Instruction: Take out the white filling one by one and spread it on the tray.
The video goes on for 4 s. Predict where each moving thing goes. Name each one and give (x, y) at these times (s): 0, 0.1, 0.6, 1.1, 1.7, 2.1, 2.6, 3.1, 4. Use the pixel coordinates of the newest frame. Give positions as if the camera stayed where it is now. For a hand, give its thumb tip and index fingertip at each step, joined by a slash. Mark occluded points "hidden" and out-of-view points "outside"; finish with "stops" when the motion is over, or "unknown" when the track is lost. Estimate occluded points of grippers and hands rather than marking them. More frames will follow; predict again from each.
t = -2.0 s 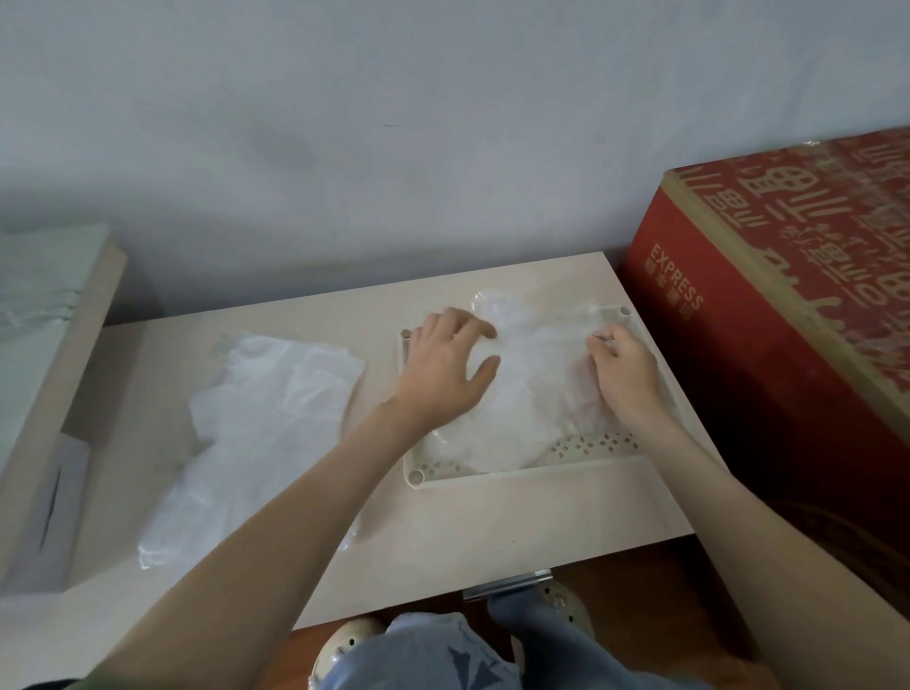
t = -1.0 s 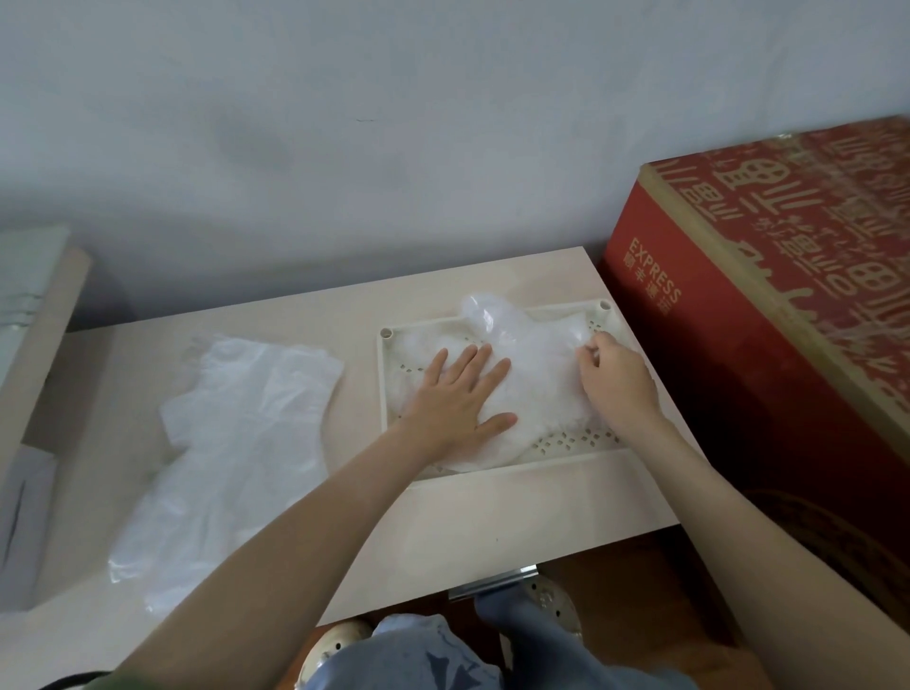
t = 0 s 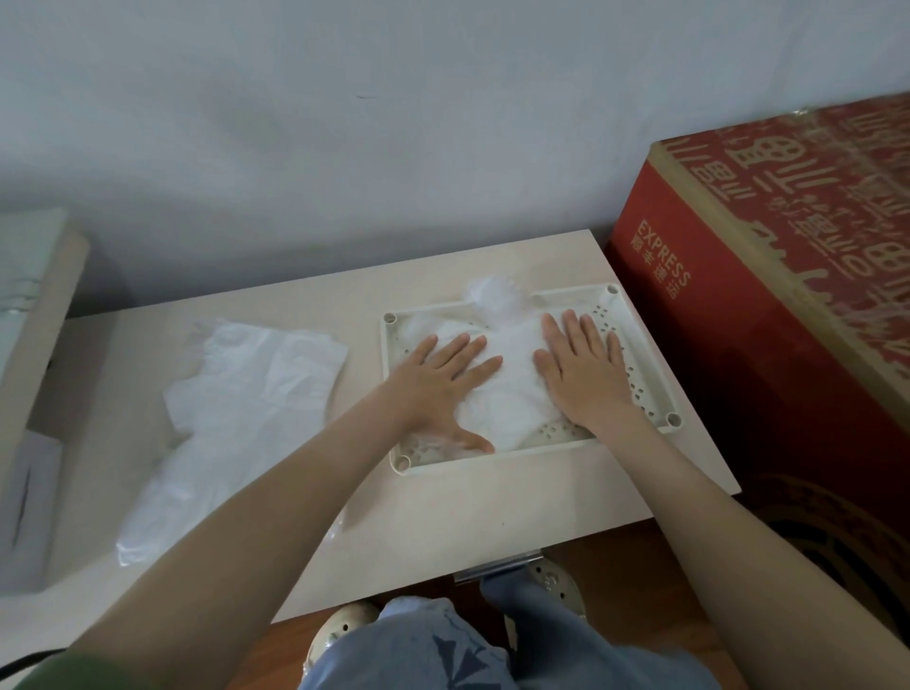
clear disposable plastic glove: (505, 377) (506, 378) (465, 400) (465, 400) hidden hidden hidden hidden hidden
clear disposable plastic glove: hidden hidden (255, 441) (248, 446) (359, 390) (400, 381) (492, 357) (492, 380) (496, 375)
left hand: (491, 445)/(499, 352) (497, 441)/(497, 347) (337, 436)/(317, 406) (275, 411)/(277, 418) (316, 359)/(282, 302) (356, 319)/(369, 331) (397, 302)/(414, 330) (445, 322)/(449, 335) (457, 366)/(442, 366)
right hand: (544, 350)/(550, 313) (543, 348)/(549, 313) (477, 351)/(469, 308) (349, 384)/(362, 357) (374, 327)/(364, 307) (436, 323)/(416, 302) (549, 304)/(547, 282) (554, 344)/(547, 332) (560, 357)/(553, 341)

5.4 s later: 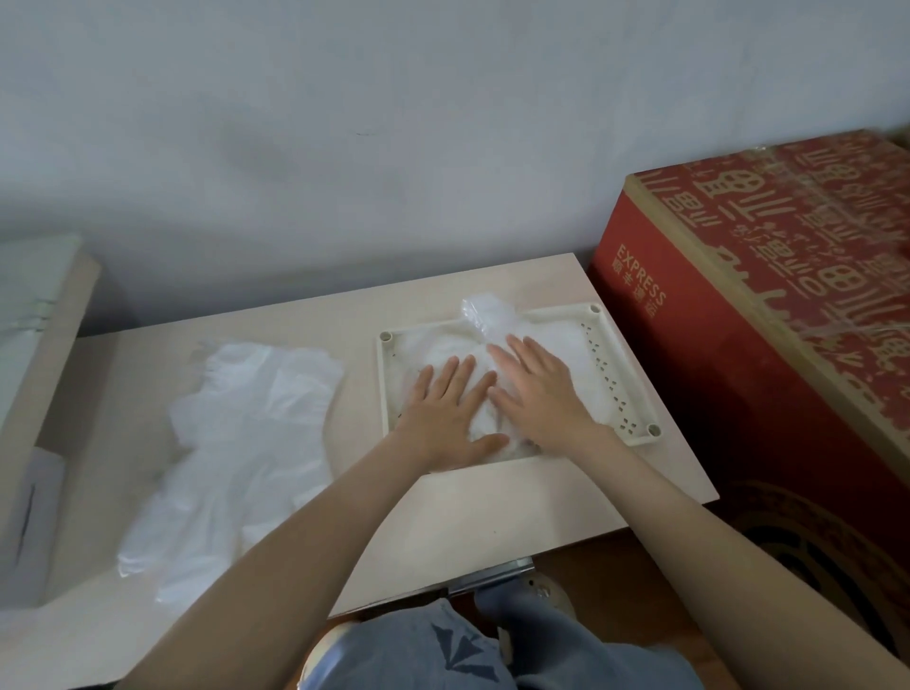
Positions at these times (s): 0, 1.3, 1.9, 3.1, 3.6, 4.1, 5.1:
clear disposable plastic glove: (491, 377) (488, 399) (488, 399) hidden hidden hidden hidden
clear disposable plastic glove: hidden (206, 479) (202, 490) (435, 395) (509, 386) (506, 379) (509, 365)
left hand: (505, 433)/(491, 366) (272, 464)/(268, 464) (299, 401)/(302, 410) (367, 328)/(367, 334) (502, 381)/(497, 344) (480, 404)/(477, 347) (476, 367)/(467, 317)
right hand: (495, 382)/(495, 340) (401, 433)/(384, 395) (311, 358)/(311, 398) (533, 339)/(525, 322) (548, 360)/(563, 353) (551, 347)/(555, 345) (560, 349)/(551, 350)

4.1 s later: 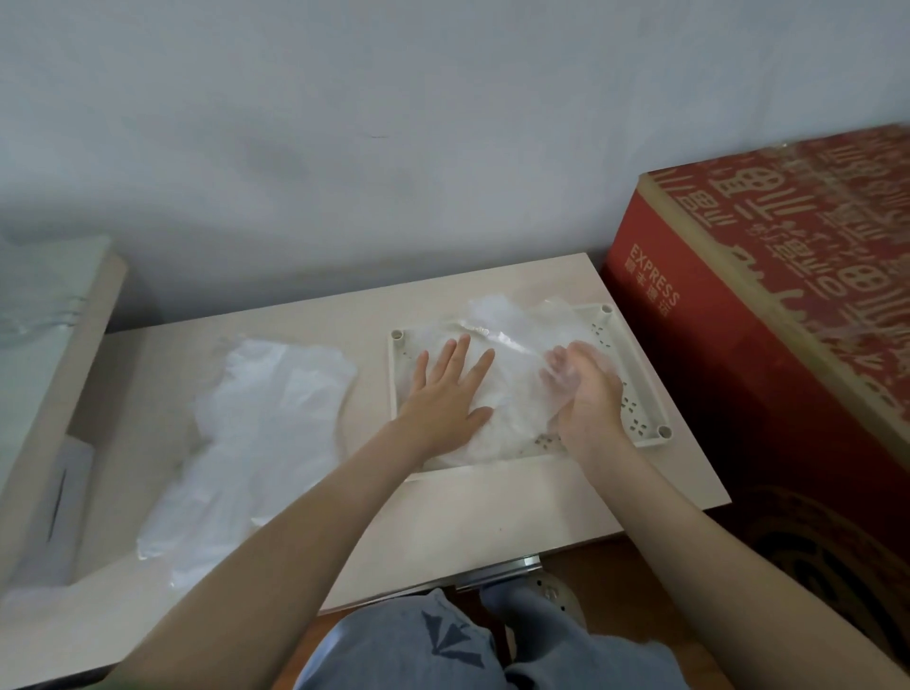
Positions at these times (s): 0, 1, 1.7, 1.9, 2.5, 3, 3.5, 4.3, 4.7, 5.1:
clear disposable plastic glove: (512, 377) (514, 363) (516, 376) (516, 380) (492, 394) (485, 394) (485, 394) (485, 394) (485, 394) hidden
clear disposable plastic glove: hidden hidden hidden hidden hidden hidden (274, 452) (297, 430) (384, 427) (425, 423)
left hand: (489, 402)/(486, 346) (485, 365)/(476, 316) (509, 418)/(504, 364) (508, 419)/(503, 364) (478, 446)/(479, 366) (459, 407)/(452, 343) (301, 480)/(285, 440) (332, 434)/(338, 434) (388, 439)/(398, 409) (409, 349)/(421, 362)
right hand: (561, 347)/(565, 345) (570, 349)/(561, 349) (590, 364)/(580, 371) (589, 363)/(601, 334) (510, 396)/(514, 349) (537, 370)/(545, 337) (420, 394)/(400, 363) (337, 335)/(338, 364) (395, 385)/(380, 377) (457, 369)/(432, 356)

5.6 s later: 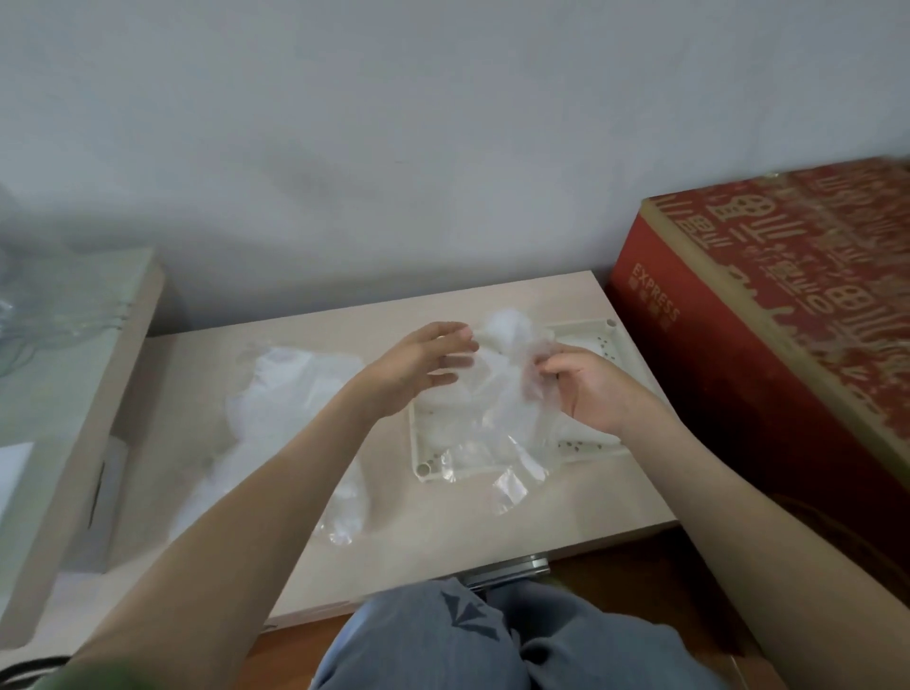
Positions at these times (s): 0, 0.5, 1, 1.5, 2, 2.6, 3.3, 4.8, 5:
clear disposable plastic glove: (498, 410) (513, 405) (506, 403) (506, 395) (493, 380) (498, 383) (526, 384) (497, 403) (497, 403)
left hand: (468, 332)/(472, 334) (510, 336)/(496, 344) (512, 329)/(507, 333) (512, 321)/(507, 335) (458, 291)/(493, 348) (459, 361)/(438, 360) (532, 416)/(524, 363) (386, 393)/(387, 378) (324, 452)/(303, 420)
right hand: (536, 373)/(522, 364) (549, 338)/(532, 348) (507, 356)/(534, 307) (497, 347)/(515, 349) (533, 318)/(517, 329) (565, 339)/(548, 345) (585, 354)/(585, 378) (488, 385)/(475, 346) (431, 405)/(421, 373)

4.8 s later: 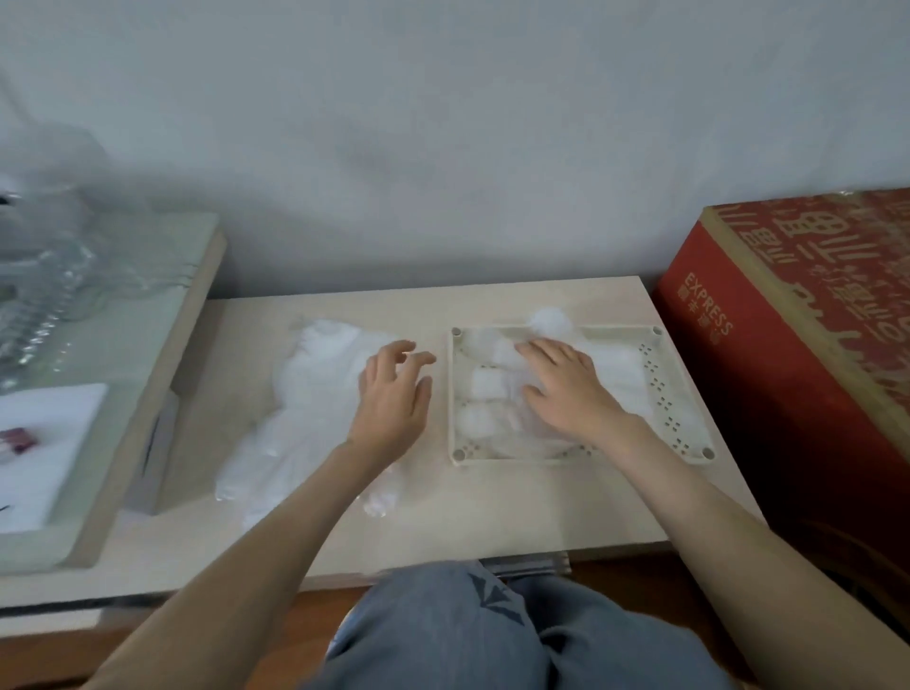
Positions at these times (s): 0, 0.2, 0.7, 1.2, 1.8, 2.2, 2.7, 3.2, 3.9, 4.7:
clear disposable plastic glove: hidden (333, 421) (316, 423) (401, 406) (460, 404) (447, 402) (506, 362) (514, 385) (522, 387) (543, 375)
left hand: (427, 376)/(428, 362) (360, 427)/(342, 394) (316, 428)/(314, 425) (434, 367)/(436, 366) (398, 289)/(421, 320) (448, 333)/(475, 385) (487, 335)/(493, 327) (506, 342)/(496, 335) (522, 342)/(506, 332) (523, 343)/(513, 353)
right hand: (527, 379)/(517, 339) (469, 392)/(460, 361) (391, 387)/(404, 392) (437, 313)/(433, 345) (491, 316)/(484, 311) (504, 276)/(501, 275) (585, 250)/(572, 249) (580, 304)/(532, 313) (563, 321)/(550, 313) (590, 337)/(579, 351)

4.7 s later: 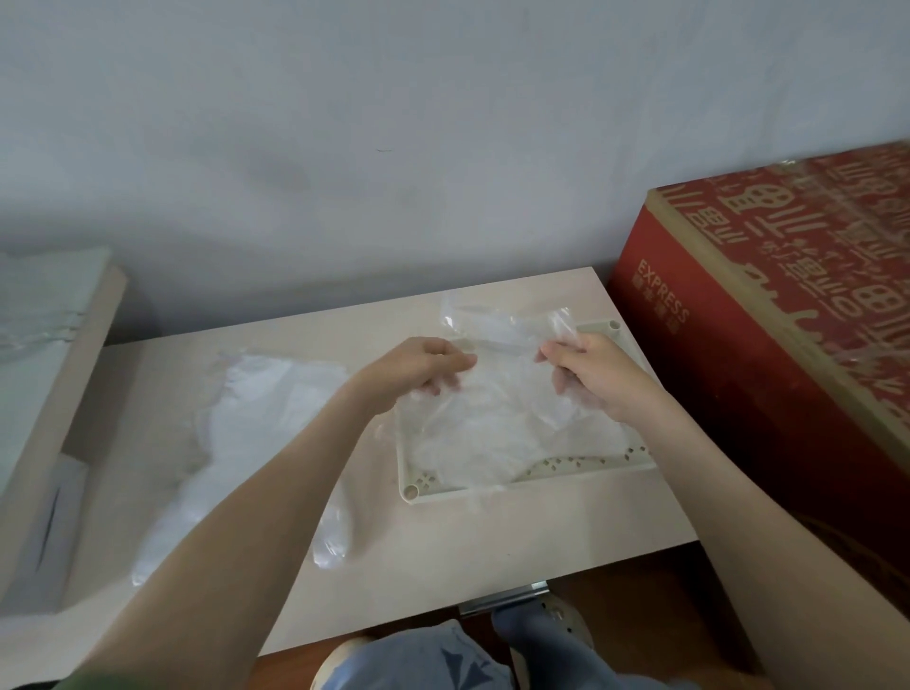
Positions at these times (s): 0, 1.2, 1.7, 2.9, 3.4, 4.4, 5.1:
clear disposable plastic glove: (498, 391) (491, 353) (501, 399) (512, 401) (508, 404) (491, 405) (493, 418)
left hand: (473, 358)/(464, 370) (444, 345)/(449, 378) (443, 351)/(422, 334) (531, 446)/(511, 379) (515, 446)/(501, 372) (495, 323)/(494, 322) (364, 380)/(360, 370)
right hand: (544, 343)/(535, 359) (551, 279)/(530, 301) (568, 354)/(555, 370) (513, 384)/(504, 348) (517, 376)/(518, 348) (490, 328)/(502, 325) (447, 353)/(439, 322)

